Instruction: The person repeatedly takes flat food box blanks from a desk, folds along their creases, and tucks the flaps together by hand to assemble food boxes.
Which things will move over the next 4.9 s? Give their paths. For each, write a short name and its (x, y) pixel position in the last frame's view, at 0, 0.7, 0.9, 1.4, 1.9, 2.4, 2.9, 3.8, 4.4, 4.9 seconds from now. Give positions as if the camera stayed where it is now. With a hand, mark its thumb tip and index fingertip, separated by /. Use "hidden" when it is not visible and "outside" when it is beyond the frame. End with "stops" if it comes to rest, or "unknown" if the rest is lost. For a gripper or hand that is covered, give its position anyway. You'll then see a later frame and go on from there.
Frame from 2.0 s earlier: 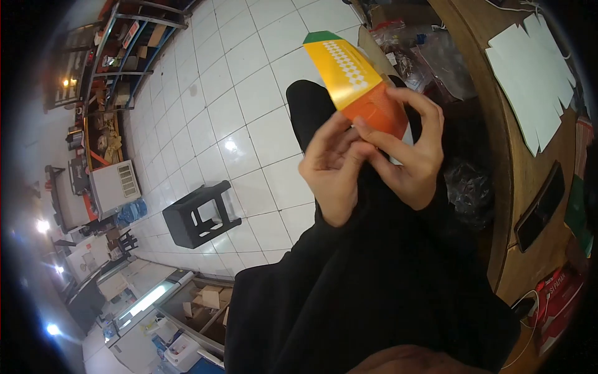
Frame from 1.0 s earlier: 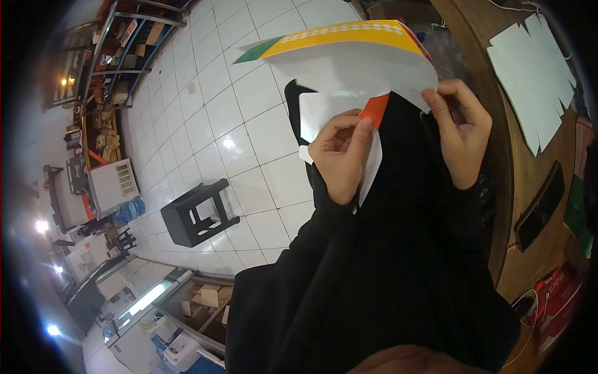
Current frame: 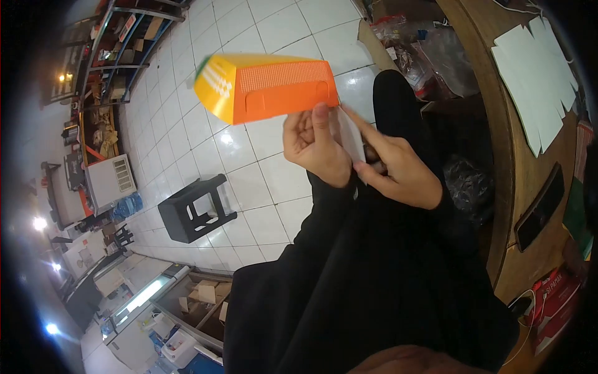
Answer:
printed orange, yellow and green food box: (290, 98) (262, 147) (295, 171) (298, 170) (336, 88) (362, 92) (354, 111) (350, 126) (343, 105) (311, 109)
left hand: (321, 103)/(308, 96) (359, 117)/(349, 120) (357, 116)/(346, 114) (367, 124)/(354, 113) (312, 116)/(316, 98) (346, 121)/(342, 98) (356, 121)/(338, 113) (380, 138)/(359, 119) (313, 118)/(318, 105) (340, 112)/(324, 96)
right hand: (355, 168)/(345, 124) (408, 111)/(404, 95) (400, 121)/(392, 105) (391, 121)/(386, 111) (373, 122)/(359, 105) (388, 136)/(377, 117) (404, 129)/(403, 116) (395, 132)/(399, 123) (370, 136)/(352, 111) (385, 129)/(378, 115)

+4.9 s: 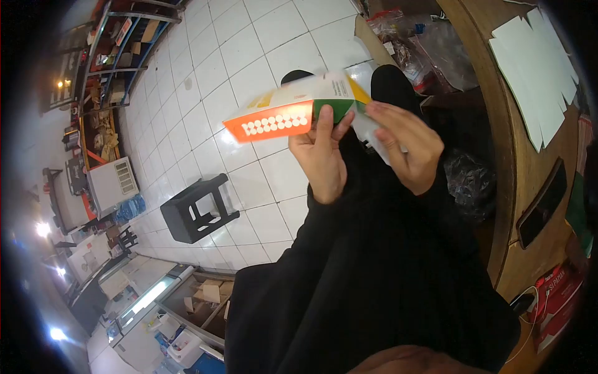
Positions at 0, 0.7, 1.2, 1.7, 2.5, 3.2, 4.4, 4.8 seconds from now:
printed orange, yellow and green food box: (304, 108) (330, 139) (322, 146) (319, 148) (319, 148) (308, 103) (396, 170) (386, 164)
left hand: (333, 110)/(317, 94) (367, 121)/(351, 97) (321, 144)/(308, 116) (328, 149)/(312, 123) (347, 124)/(342, 119) (360, 128)/(358, 122) (350, 151)/(339, 101) (369, 95)/(345, 100)
right hand: (380, 126)/(372, 112) (393, 117)/(392, 110) (360, 132)/(353, 118) (356, 133)/(350, 123) (396, 104)/(393, 100) (380, 123)/(382, 117) (433, 119)/(425, 67) (417, 119)/(430, 95)

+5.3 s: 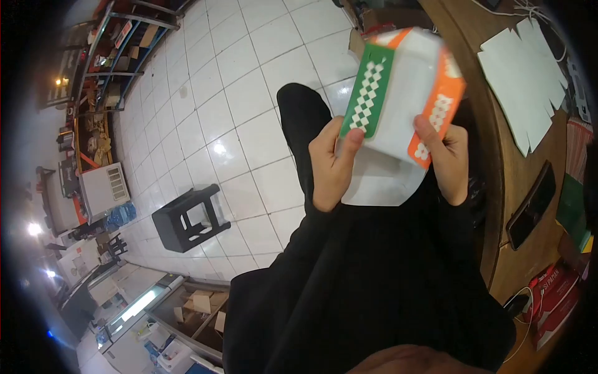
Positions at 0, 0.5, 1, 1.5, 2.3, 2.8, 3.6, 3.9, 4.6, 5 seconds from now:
printed orange, yellow and green food box: (400, 117) (521, 174) hidden hidden hidden hidden hidden hidden hidden hidden
printed orange, yellow and green food box: (525, 84) (525, 84) (525, 84) (525, 84) hidden (374, 142) (334, 118) (334, 49) hidden hidden
left hand: (364, 131)/(360, 120) (484, 189)/(480, 111) (471, 144)/(477, 130) (444, 135)/(455, 127) (376, 131)/(383, 118) (378, 166)/(375, 163) (350, 148)/(342, 156) (354, 93)/(341, 91) unknown
right hand: (416, 125)/(412, 139) (516, 230)/(515, 171) unknown

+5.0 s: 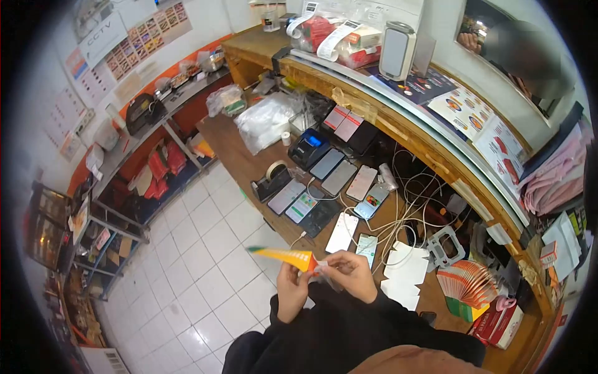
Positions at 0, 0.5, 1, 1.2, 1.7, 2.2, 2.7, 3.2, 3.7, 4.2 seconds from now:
printed orange, yellow and green food box: (294, 259) (277, 213) (234, 149) (244, 135) (247, 139) (270, 124) (268, 124) (267, 130) (273, 128) (267, 133)
left hand: (311, 270)/(301, 254) (302, 225)/(294, 209) (263, 156)/(259, 129) (259, 150)/(259, 125) (258, 139)/(254, 132) (274, 129)/(276, 130) (278, 140)/(276, 136) (282, 140)/(280, 130) (283, 144)/(282, 138) (281, 138)/(279, 133)
right hand: (325, 268)/(321, 261) (305, 225)/(301, 216) (261, 144)/(268, 125) (262, 130)/(266, 122) (268, 124)/(262, 114) (283, 128)/(283, 119) (280, 129)/(281, 123) (287, 134)/(285, 127) (289, 129)/(290, 121) (284, 130)/(284, 122)

